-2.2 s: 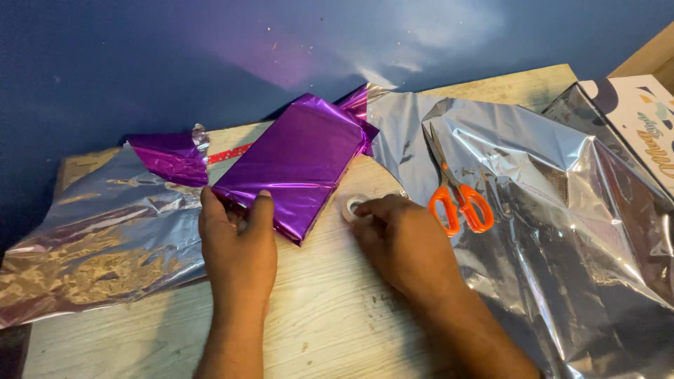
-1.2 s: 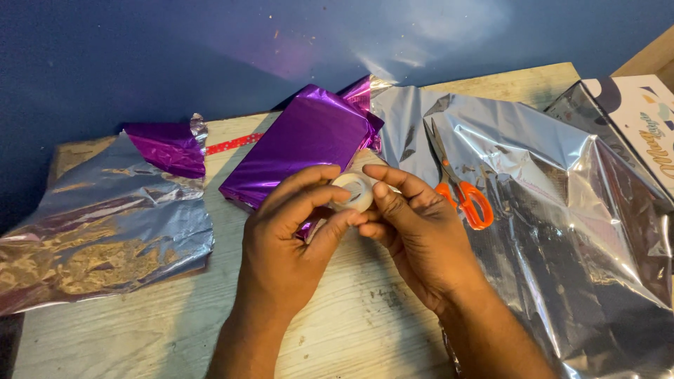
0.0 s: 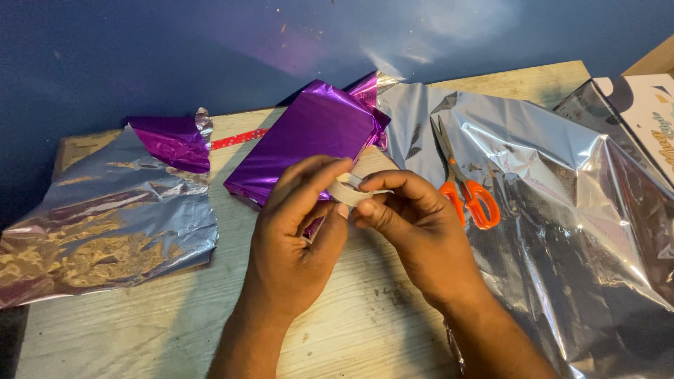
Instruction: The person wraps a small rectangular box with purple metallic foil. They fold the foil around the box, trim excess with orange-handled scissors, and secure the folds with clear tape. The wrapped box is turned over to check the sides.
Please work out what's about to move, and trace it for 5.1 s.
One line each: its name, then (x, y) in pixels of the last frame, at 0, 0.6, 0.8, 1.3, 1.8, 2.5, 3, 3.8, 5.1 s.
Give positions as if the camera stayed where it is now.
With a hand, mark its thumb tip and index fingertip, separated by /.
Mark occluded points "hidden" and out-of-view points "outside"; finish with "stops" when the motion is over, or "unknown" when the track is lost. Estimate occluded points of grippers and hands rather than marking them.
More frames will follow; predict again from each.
roll of clear tape: (351, 192) (349, 193) (347, 195) (348, 214) (343, 217) (348, 213) (348, 214) (346, 215) (343, 218)
left hand: (341, 210)/(346, 164) (351, 208)/(342, 164) (337, 201)/(337, 166) (349, 224)/(363, 225) (337, 225)/(359, 233) (351, 223)/(368, 229) (342, 230)/(367, 232) (344, 233)/(368, 234) (338, 238)/(368, 233)
right hand: (364, 207)/(361, 187) (365, 218)/(355, 197) (365, 220)/(354, 202) (361, 213)/(352, 194) (355, 218)/(346, 203) (359, 210)/(351, 196) (362, 208)/(354, 194) (356, 212)/(350, 197) (357, 213)/(348, 199)

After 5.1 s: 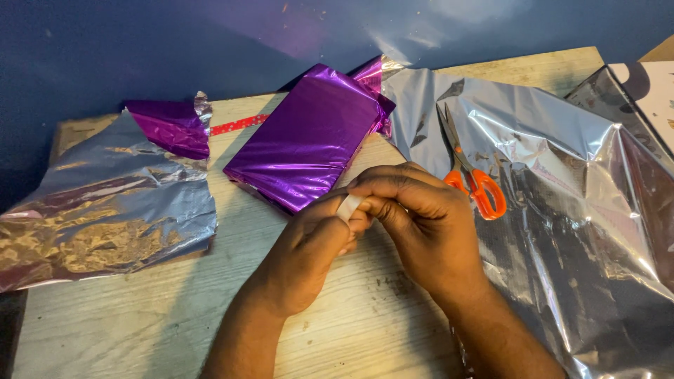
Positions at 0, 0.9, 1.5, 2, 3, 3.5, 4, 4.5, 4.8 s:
roll of clear tape: (349, 207) (347, 207) (348, 208) (352, 205) (348, 209) (355, 205) (355, 206) (361, 180) (361, 182)
left hand: (343, 227)/(374, 224) (340, 228)/(373, 224) (342, 230)/(375, 226) (342, 225)/(370, 232) (336, 213)/(347, 228) (340, 216)/(361, 228) (339, 219)/(367, 227) (340, 189)/(339, 177) (340, 192)/(339, 178)
right hand: (364, 202)/(355, 187) (365, 200)/(356, 185) (365, 203)/(354, 187) (371, 193)/(364, 177) (363, 208)/(361, 193) (369, 204)/(366, 187) (374, 198)/(366, 184) (370, 201)/(377, 186) (368, 209)/(377, 197)

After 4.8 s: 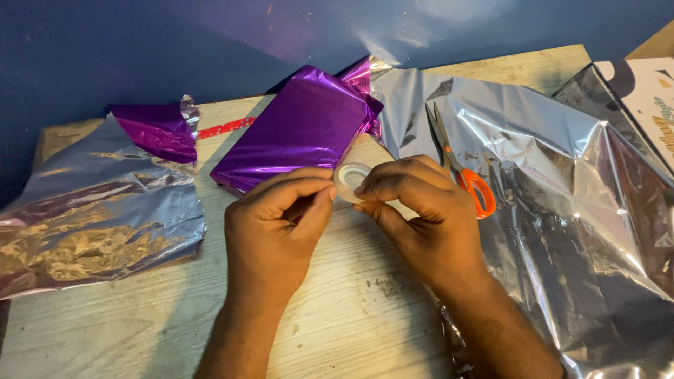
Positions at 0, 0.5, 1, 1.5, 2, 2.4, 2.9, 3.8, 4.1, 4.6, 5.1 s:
roll of clear tape: (352, 182) (340, 202) (335, 222) (329, 229) (331, 223) (332, 223) (333, 222) (333, 235) (336, 240) (336, 241) (367, 195)
orange-handled scissors: (453, 164) (453, 164) (453, 164) (453, 164) (453, 166) (458, 165) (432, 200) (399, 221) (398, 222) (400, 221) (429, 202)
small piece of clear tape: hidden hidden hidden hidden hidden hidden hidden hidden hidden (312, 184) (287, 168)
left hand: (331, 192)/(330, 178) (325, 195)/(320, 188) (313, 192)/(312, 188) (320, 197)/(316, 192) (322, 199)/(317, 194) (319, 197)/(317, 190) (323, 199)/(322, 188) (325, 205)/(326, 193) (323, 203)/(325, 194) (303, 183)/(305, 185) (275, 168)/(286, 164)
right hand: (360, 208)/(369, 197) (342, 225)/(345, 209) (335, 255)/(345, 245) (340, 256)/(338, 236) (449, 201)/(474, 194) (462, 193)/(481, 175) (456, 230)/(441, 184) (425, 236)/(409, 202) (425, 239)/(410, 204) (421, 238)/(408, 203) (431, 248)/(435, 192)

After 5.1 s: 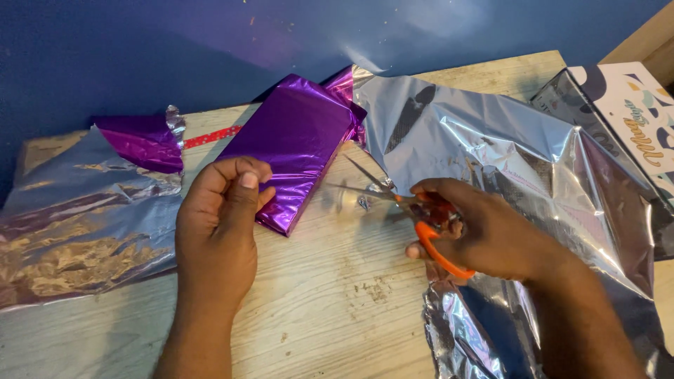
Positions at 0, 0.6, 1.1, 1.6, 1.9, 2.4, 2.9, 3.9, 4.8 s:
roll of clear tape: (349, 200) (371, 260) (367, 259) (362, 256) (362, 256) (362, 256) (362, 256) (362, 256) hidden
orange-handled scissors: (408, 205) (417, 245) (434, 245) stops
small piece of clear tape: (265, 176) (280, 184) (321, 206) (327, 216) (332, 216) (322, 209) (324, 205) (350, 173) (323, 206)
left hand: (253, 176)/(264, 172) (275, 190)/(279, 185) (313, 219)/(316, 214) (319, 222)/(317, 211) (322, 225)/(316, 210) (219, 226)/(192, 167) (266, 211)/(240, 153) (315, 209)/(265, 170) (312, 194)/(263, 183)
right hand: (413, 251)/(416, 195) (437, 265)/(416, 202) (357, 201)/(334, 209) (341, 218)/(337, 218) (343, 214)/(339, 215) (333, 212)/(326, 208) (332, 209)/(328, 211) (360, 179)/(356, 162) (333, 212)/(331, 204)

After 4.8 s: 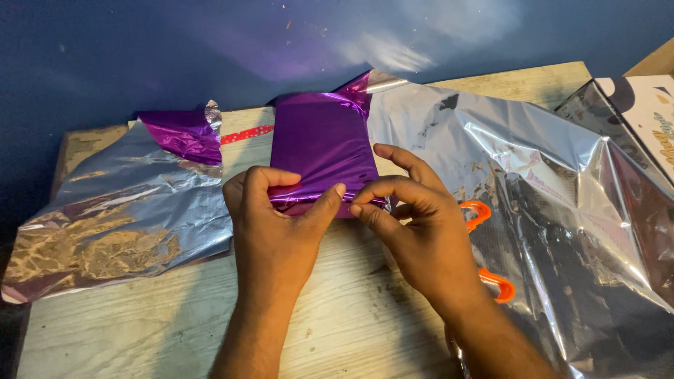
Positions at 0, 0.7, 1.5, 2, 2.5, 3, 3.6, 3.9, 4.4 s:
left hand: (341, 192)/(293, 179) (345, 194)/(295, 182) (343, 204)/(293, 188) (349, 208)/(294, 197) (343, 206)/(282, 199) (350, 212)/(283, 193) (349, 213)/(278, 195) (326, 190)/(276, 194) (326, 205)/(280, 163)
right hand: (360, 211)/(359, 203) (350, 207)/(358, 193) (350, 215)/(364, 182) (363, 205)/(378, 178) (349, 227)/(360, 183) (350, 236)/(358, 190) (347, 236)/(357, 193) (345, 239)/(347, 205) (379, 200)/(366, 191)

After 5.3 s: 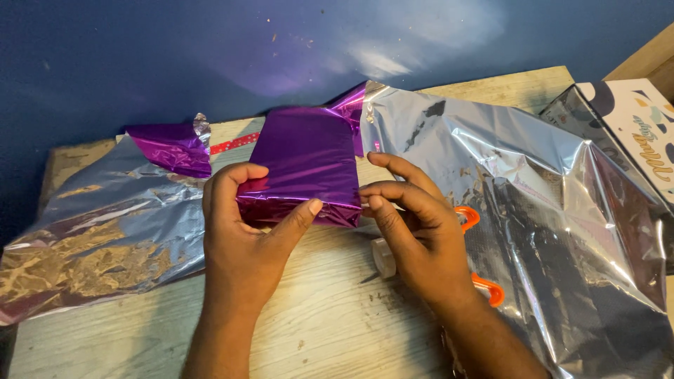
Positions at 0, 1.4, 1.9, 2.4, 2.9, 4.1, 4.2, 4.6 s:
box wrapped in purple foil: (303, 167) (321, 164) (316, 165) (318, 140) (331, 172) (352, 181) (349, 180) (344, 179)
left hand: (314, 203)/(265, 173) (304, 215)/(297, 199) (278, 190)/(249, 152) (284, 210)/(247, 150) (295, 208)/(244, 139) (287, 212)/(256, 177) (285, 210)/(251, 176) (285, 214)/(248, 179)
right hand: (370, 202)/(360, 190) (347, 223)/(346, 196) (382, 185)/(373, 171) (368, 213)/(382, 157) (384, 203)/(389, 173) (493, 153)/(501, 136) (523, 147)/(512, 144) (420, 199)/(436, 175)

